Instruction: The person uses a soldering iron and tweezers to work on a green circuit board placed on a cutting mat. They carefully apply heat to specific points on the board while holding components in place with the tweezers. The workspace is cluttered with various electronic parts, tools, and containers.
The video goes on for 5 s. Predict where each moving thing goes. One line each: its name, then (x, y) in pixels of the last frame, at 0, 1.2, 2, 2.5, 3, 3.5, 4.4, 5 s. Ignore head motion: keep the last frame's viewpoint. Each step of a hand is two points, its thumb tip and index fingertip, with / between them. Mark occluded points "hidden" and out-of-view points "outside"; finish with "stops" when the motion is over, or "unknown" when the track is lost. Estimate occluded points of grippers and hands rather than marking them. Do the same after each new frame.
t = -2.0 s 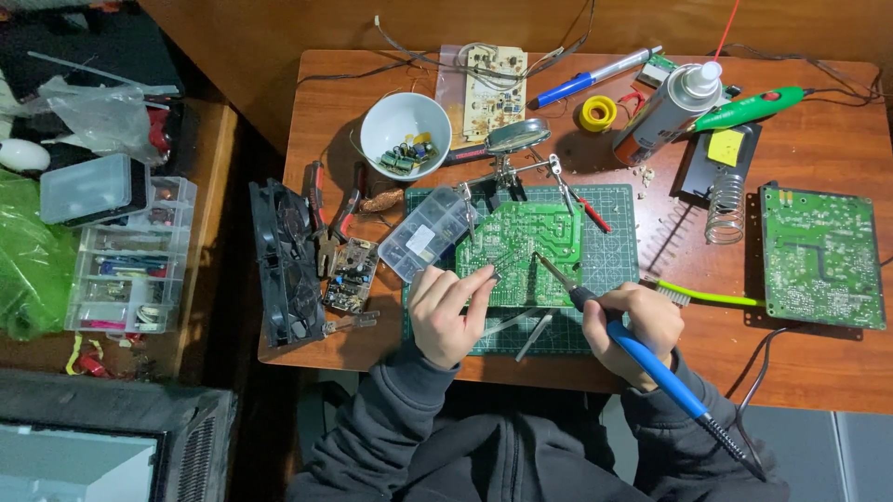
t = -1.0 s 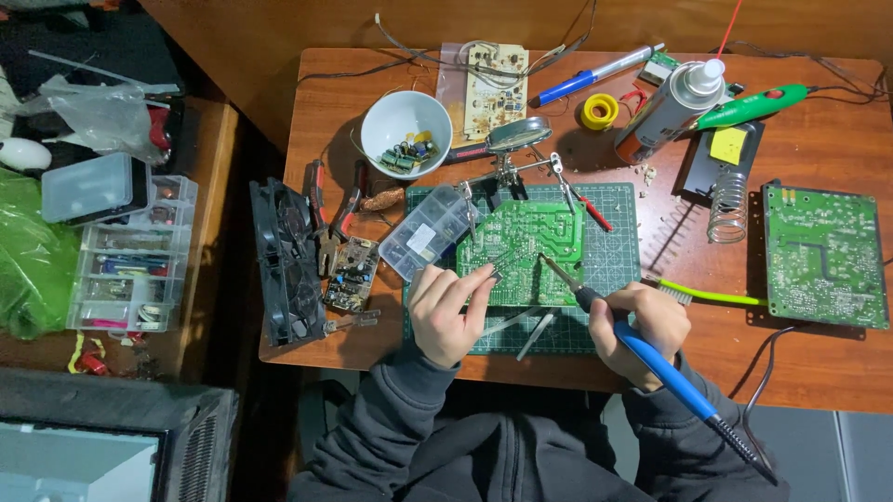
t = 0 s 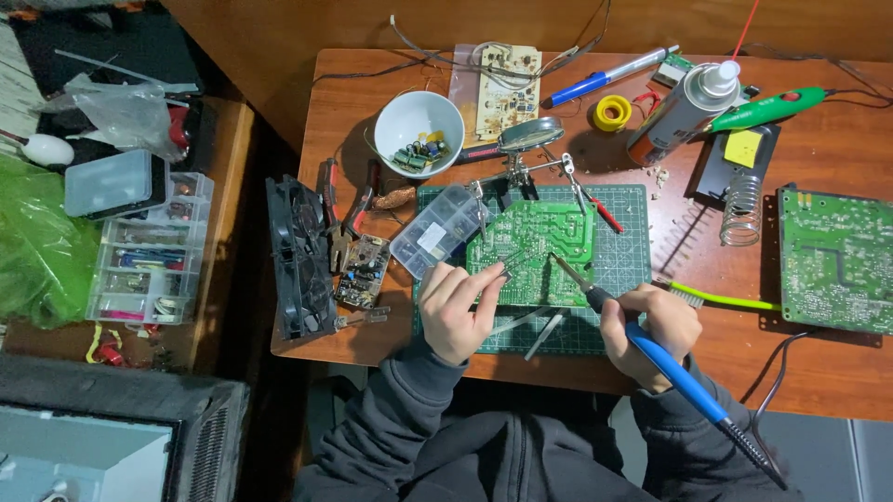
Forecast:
blue soldering iron: (643, 340) (646, 342) (644, 340) (648, 341) (643, 341) (653, 343) (699, 346) (770, 364)
black tweezers: (509, 266) (507, 266) (506, 265) (505, 265) (505, 266) (509, 266) (518, 270) (563, 310)
left hand: (500, 275)/(502, 267) (500, 275)/(500, 266) (498, 274)/(498, 266) (499, 274)/(500, 265) (499, 275)/(499, 266) (499, 274)/(502, 266) (506, 273)/(508, 263) (562, 325)/(554, 320)
right hand: (611, 297)/(611, 307) (611, 297)/(610, 307) (607, 295)/(607, 306) (612, 297)/(611, 305) (607, 295)/(606, 305) (617, 297)/(617, 304) (672, 305)/(670, 314) (764, 326)/(762, 334)

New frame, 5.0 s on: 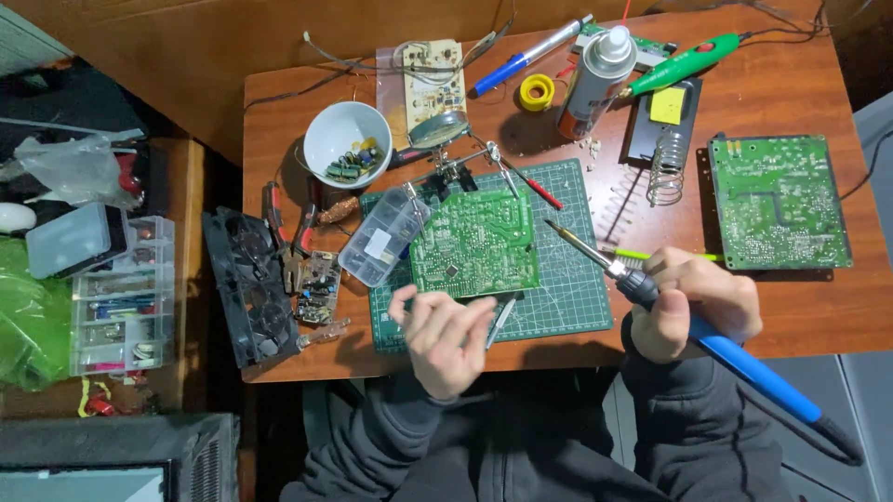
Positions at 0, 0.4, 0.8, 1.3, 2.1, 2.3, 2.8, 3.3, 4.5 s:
blue soldering iron: (687, 323) (663, 312) (654, 313) (650, 315) (624, 307) (619, 304) (614, 309) (621, 315) (624, 315)
black tweezers: (500, 300) (534, 297) (543, 291) (543, 290) (454, 285) (446, 268) (443, 256) (441, 255) (454, 258)
left hand: (499, 315)/(494, 311) (526, 307)/(531, 295) (539, 303)/(538, 294) (540, 301)/(537, 296) (448, 294)/(448, 286) (441, 277)/(440, 269) (440, 260)/(439, 254) (436, 265)/(435, 258) (447, 264)/(447, 258)
right hand: (674, 288)/(679, 294) (632, 278)/(635, 289) (624, 278)/(626, 289) (621, 280)/(626, 288) (598, 275)/(604, 270) (592, 274)/(599, 263) (590, 294)/(599, 282) (600, 289)/(607, 285) (607, 290)/(620, 276)

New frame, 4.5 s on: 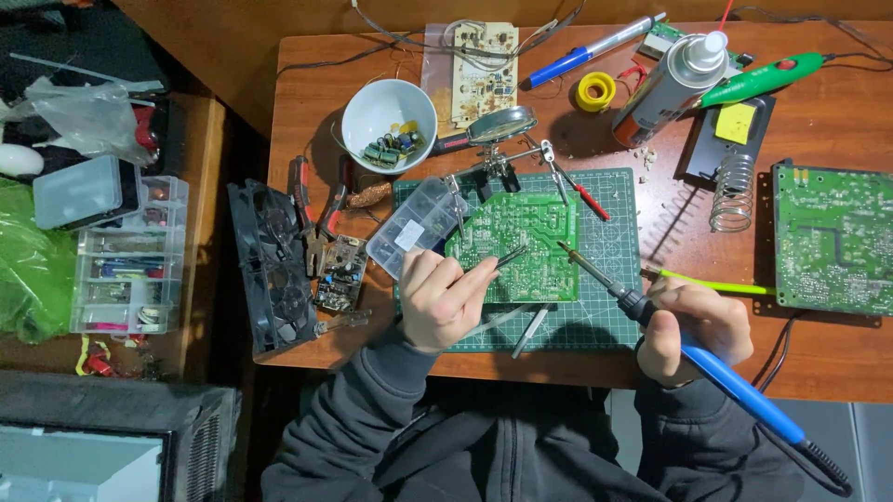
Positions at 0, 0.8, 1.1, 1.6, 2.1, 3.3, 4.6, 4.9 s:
black tweezers: (501, 261) (503, 258) (503, 260) (505, 259) (492, 258) (492, 244) (490, 246) (475, 250)
left hand: (492, 267)/(493, 260) (493, 268)/(495, 260) (490, 268)/(497, 261) (466, 266)/(498, 260) (481, 265)/(482, 258) (490, 252)/(492, 244) (483, 252)/(483, 245) (468, 258)/(468, 250)
right hand: (666, 315)/(679, 301) (672, 317)/(691, 302) (646, 311)/(643, 298) stops

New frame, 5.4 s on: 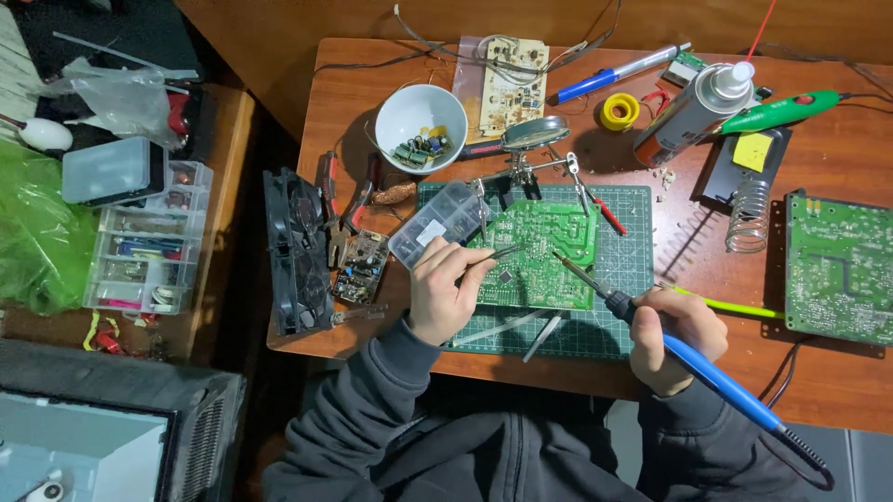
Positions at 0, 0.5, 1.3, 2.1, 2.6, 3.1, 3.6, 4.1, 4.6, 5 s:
blue soldering iron: (666, 339) (662, 339) (657, 332) (646, 332) (644, 332) (644, 332) (646, 332) (638, 334) (632, 336) (629, 339)
right hand: (643, 302)/(639, 300) (641, 303)/(638, 299) (634, 295)/(631, 293) (622, 294)/(615, 297) (619, 292)/(614, 298) (621, 294)/(615, 298) (622, 292)/(615, 295) (610, 297)/(603, 301) (600, 299)/(596, 301) (599, 304)/(592, 307)

